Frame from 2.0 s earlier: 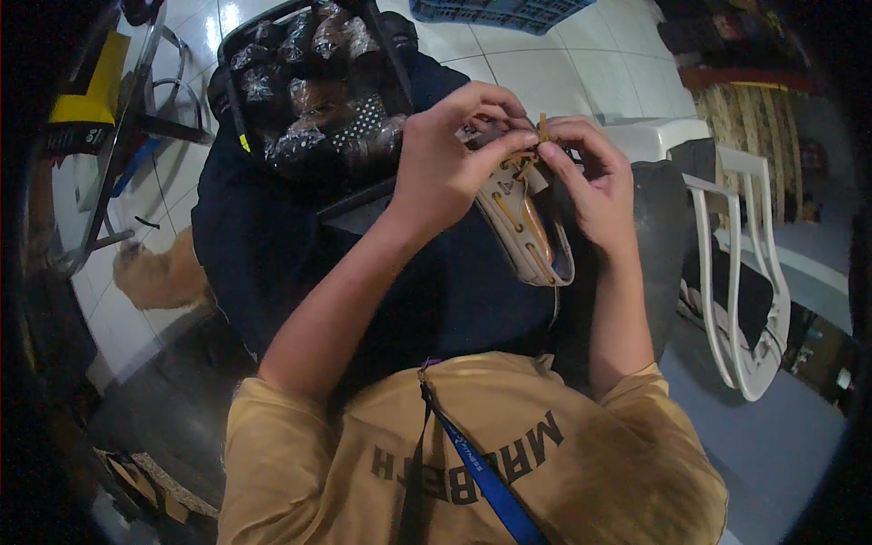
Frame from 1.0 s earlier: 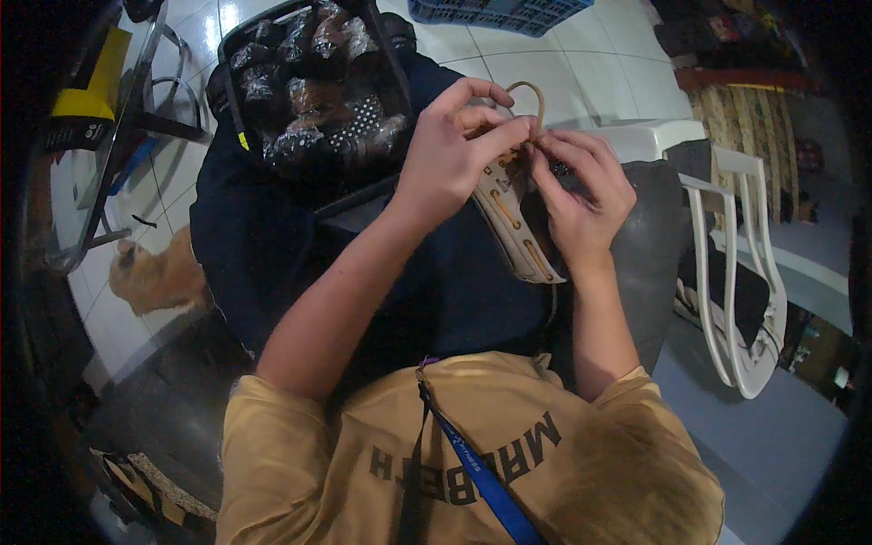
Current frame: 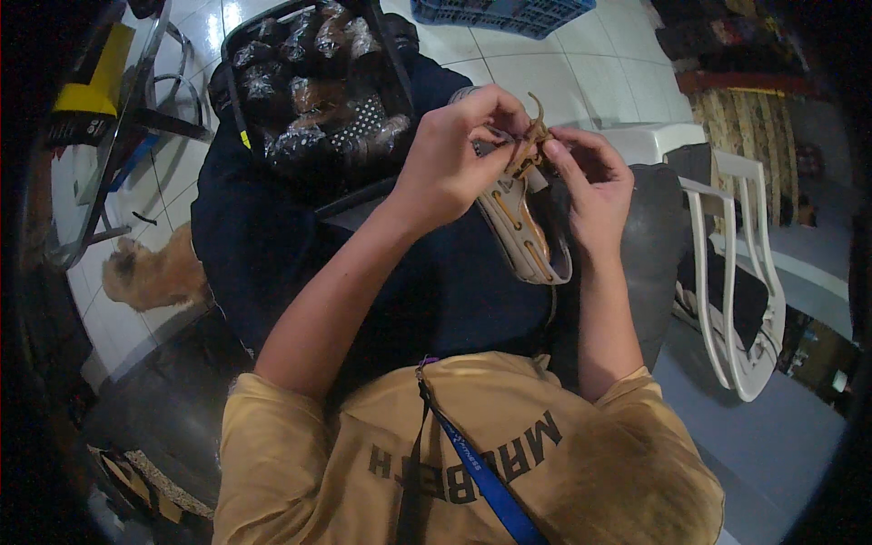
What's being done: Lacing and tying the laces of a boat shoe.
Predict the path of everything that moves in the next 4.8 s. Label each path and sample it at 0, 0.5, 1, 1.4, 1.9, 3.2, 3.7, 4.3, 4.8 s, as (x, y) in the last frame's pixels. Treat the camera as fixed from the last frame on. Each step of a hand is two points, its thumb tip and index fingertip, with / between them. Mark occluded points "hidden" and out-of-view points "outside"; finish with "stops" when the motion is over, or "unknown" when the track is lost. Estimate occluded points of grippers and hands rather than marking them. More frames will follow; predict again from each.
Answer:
left hand: (520, 145)/(524, 118) (434, 100)/(461, 87) (528, 150)/(527, 130) (535, 147)/(535, 122) (534, 147)/(521, 109) (536, 146)/(525, 108) (539, 152)/(522, 93) (538, 145)/(522, 106) (531, 144)/(523, 110)

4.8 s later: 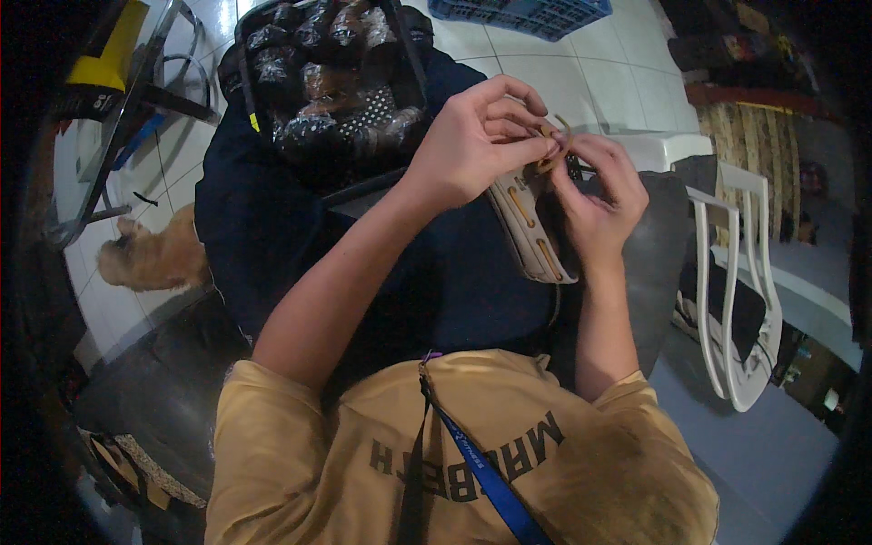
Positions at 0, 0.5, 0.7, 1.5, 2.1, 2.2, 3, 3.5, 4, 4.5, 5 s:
left hand: (547, 143)/(542, 110) (538, 133)/(531, 95) (552, 142)/(544, 104) (546, 136)/(542, 105) (544, 137)/(539, 107) (542, 137)/(534, 104) (545, 136)/(537, 103) (537, 126)/(534, 100) (545, 139)/(532, 105) (544, 135)/(530, 106) (552, 145)/(536, 106)
right hand: (559, 154)/(567, 136) (557, 151)/(566, 132) (558, 148)/(568, 129) (553, 149)/(561, 129) (559, 147)/(565, 127) (559, 149)/(563, 129) (545, 151)/(559, 122) (547, 140)/(554, 120) (547, 148)/(562, 138) (549, 155)/(567, 149) (553, 148)/(564, 130)

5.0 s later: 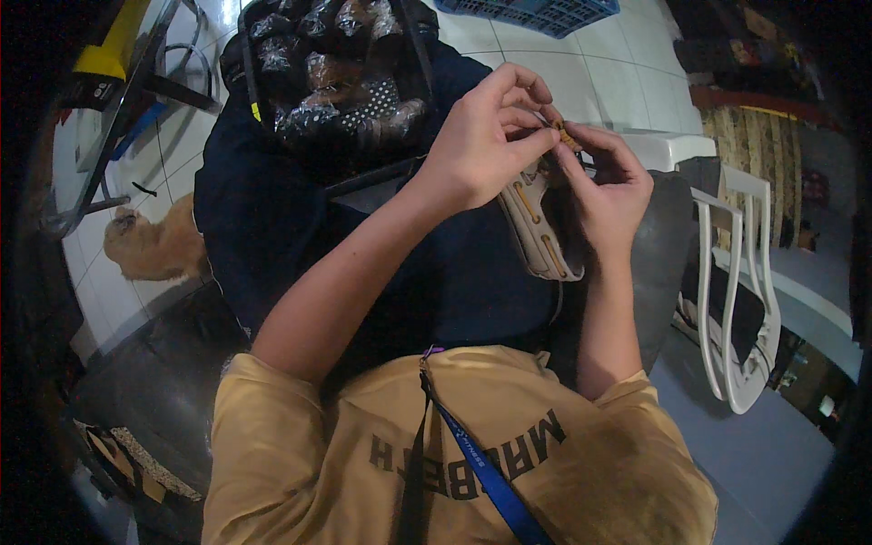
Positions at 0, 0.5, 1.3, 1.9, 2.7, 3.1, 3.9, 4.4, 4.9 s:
left hand: (558, 139)/(543, 100) (553, 138)/(541, 100) (549, 126)/(539, 96) (544, 131)/(539, 95) (542, 132)/(550, 117) (533, 127)/(546, 112) (542, 131)/(550, 116) (547, 129)/(547, 112) (547, 130)/(554, 108)

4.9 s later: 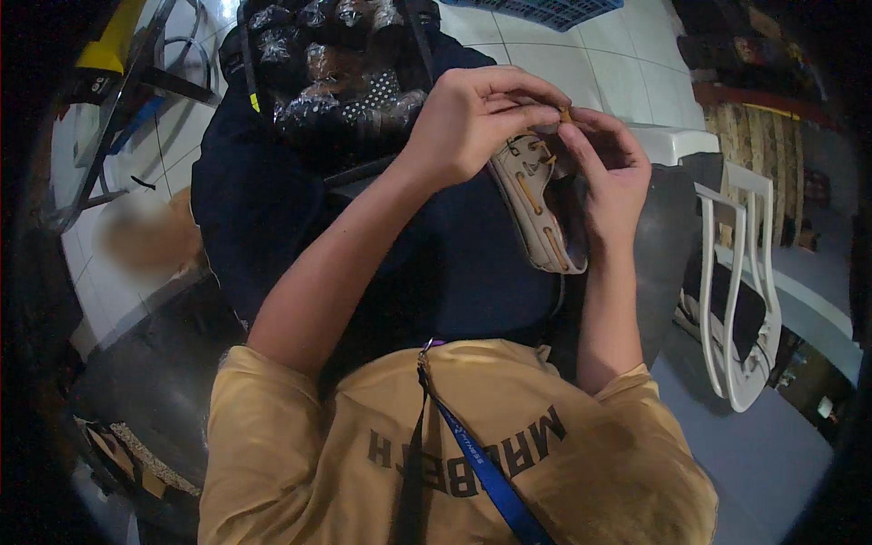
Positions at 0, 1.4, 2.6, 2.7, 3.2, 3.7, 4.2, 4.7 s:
beige boat shoe with tan laces: (530, 187) (534, 180) (528, 183) (530, 183) (546, 184) (529, 184) (548, 184) (558, 186)
left hand: (551, 120)/(558, 99) (554, 122)/(557, 107) (550, 111)/(548, 93) (549, 112)/(548, 93) (544, 99)/(543, 79) (532, 115)/(549, 100) (553, 123)/(557, 106) (562, 127)/(559, 112)
right hand: (563, 128)/(571, 109) (571, 123)/(573, 106) (551, 123)/(555, 99) (551, 123)/(554, 100) (567, 125)/(572, 112) (546, 127)/(560, 110) (578, 122)/(579, 110) (584, 123)/(588, 120)

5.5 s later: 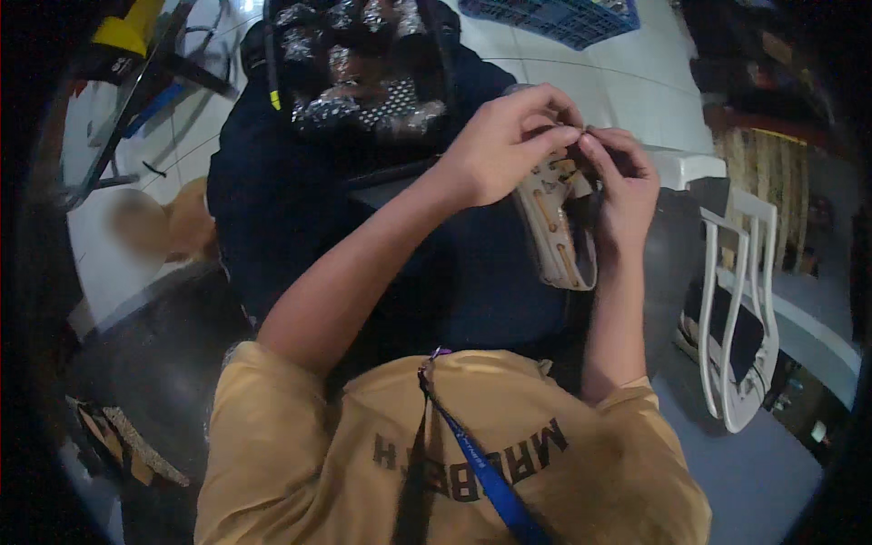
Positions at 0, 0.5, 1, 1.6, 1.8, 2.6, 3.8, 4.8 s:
right hand: (583, 138)/(590, 131) (597, 135)/(591, 122) (604, 144)/(600, 129) (585, 144)/(587, 132) (586, 139)/(593, 123) (589, 138)/(600, 110) (589, 145)/(597, 119) (605, 132)/(607, 115)

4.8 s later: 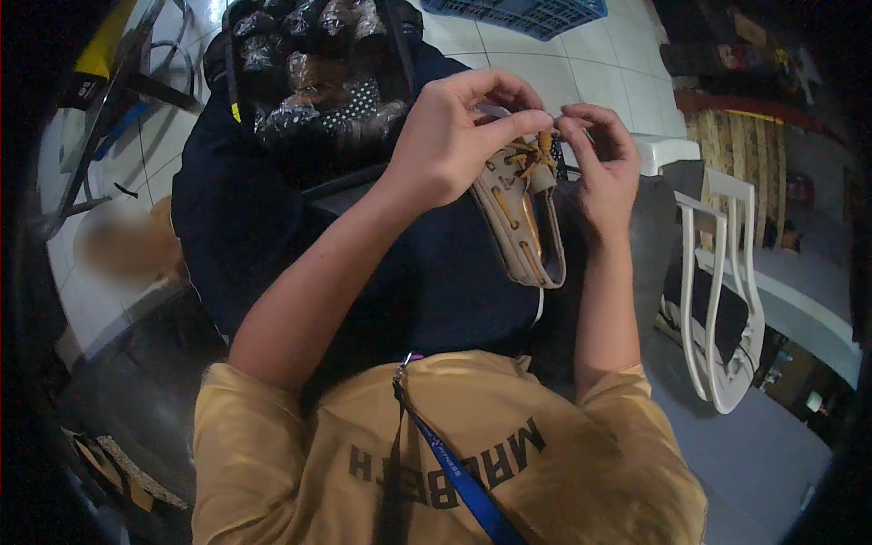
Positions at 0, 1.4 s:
beige boat shoe with tan laces: (515, 195) (495, 205)
left hand: (540, 122)/(536, 110) (473, 157)/(495, 135)
right hand: (567, 122)/(568, 105) (521, 213)/(537, 129)

